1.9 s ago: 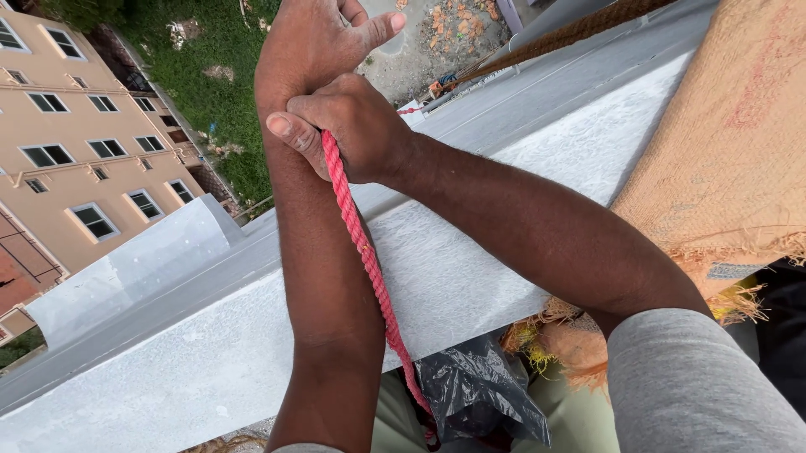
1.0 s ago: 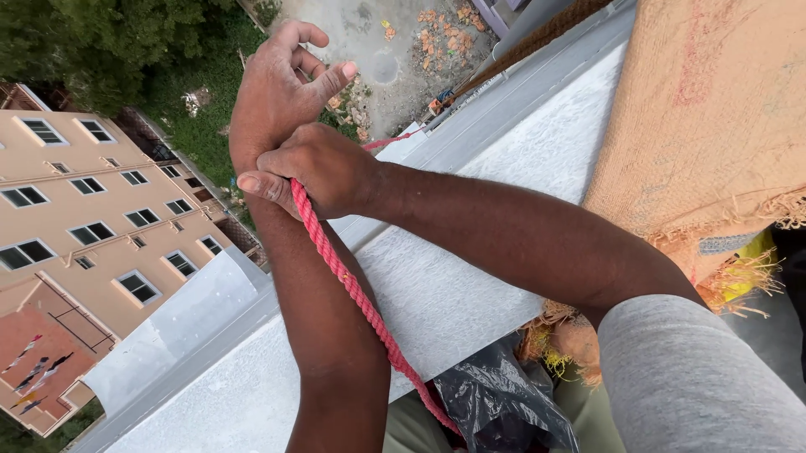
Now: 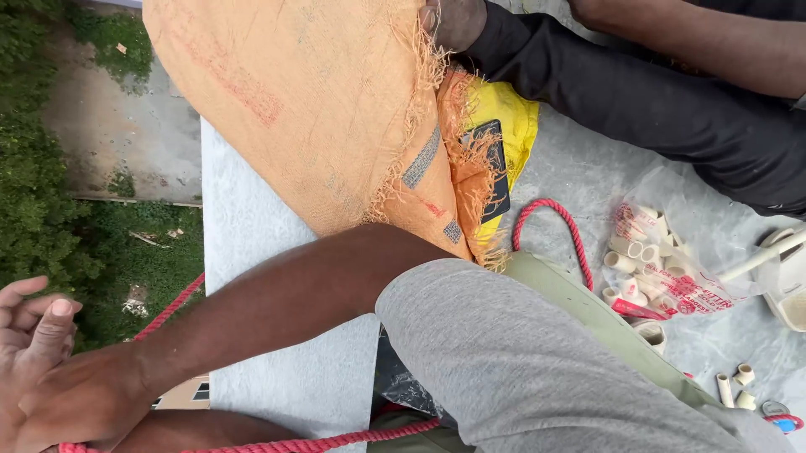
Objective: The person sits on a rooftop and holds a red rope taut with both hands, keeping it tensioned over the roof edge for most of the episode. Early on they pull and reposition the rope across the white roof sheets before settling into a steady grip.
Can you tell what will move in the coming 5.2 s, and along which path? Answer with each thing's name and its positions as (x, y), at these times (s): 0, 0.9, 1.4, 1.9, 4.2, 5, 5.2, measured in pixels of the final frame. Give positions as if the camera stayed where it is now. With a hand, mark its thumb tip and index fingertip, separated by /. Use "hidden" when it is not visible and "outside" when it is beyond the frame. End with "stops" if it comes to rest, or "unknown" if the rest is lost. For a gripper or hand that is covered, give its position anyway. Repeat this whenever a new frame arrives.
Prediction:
red rope: (271, 447) outside outside (137, 452) (178, 444) outside outside
left hand: (64, 305)/(46, 294) (63, 295)/(36, 274) (69, 300)/(42, 277) (80, 297)/(50, 277) (169, 311)/(159, 322) (148, 335)/(109, 346) (160, 336)/(119, 334)
right hand: outside/(64, 441) outside/(64, 441) outside/(72, 442) outside/(91, 425) outside/(152, 424) outside/(168, 439) outside/(170, 438)

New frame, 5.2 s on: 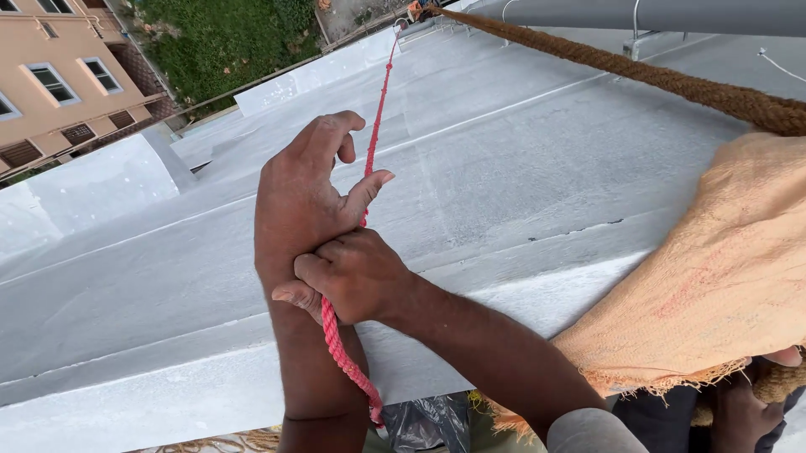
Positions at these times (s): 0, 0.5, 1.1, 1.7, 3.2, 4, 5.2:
red rope: (329, 321) (336, 314) stops
left hand: (394, 182)/(356, 126) (401, 185)/(368, 127) (409, 184)/(378, 126) (410, 187)/(380, 128) stops
right hand: (279, 298)/(325, 283) (284, 294)/(325, 282) (291, 287)/(331, 277) stops

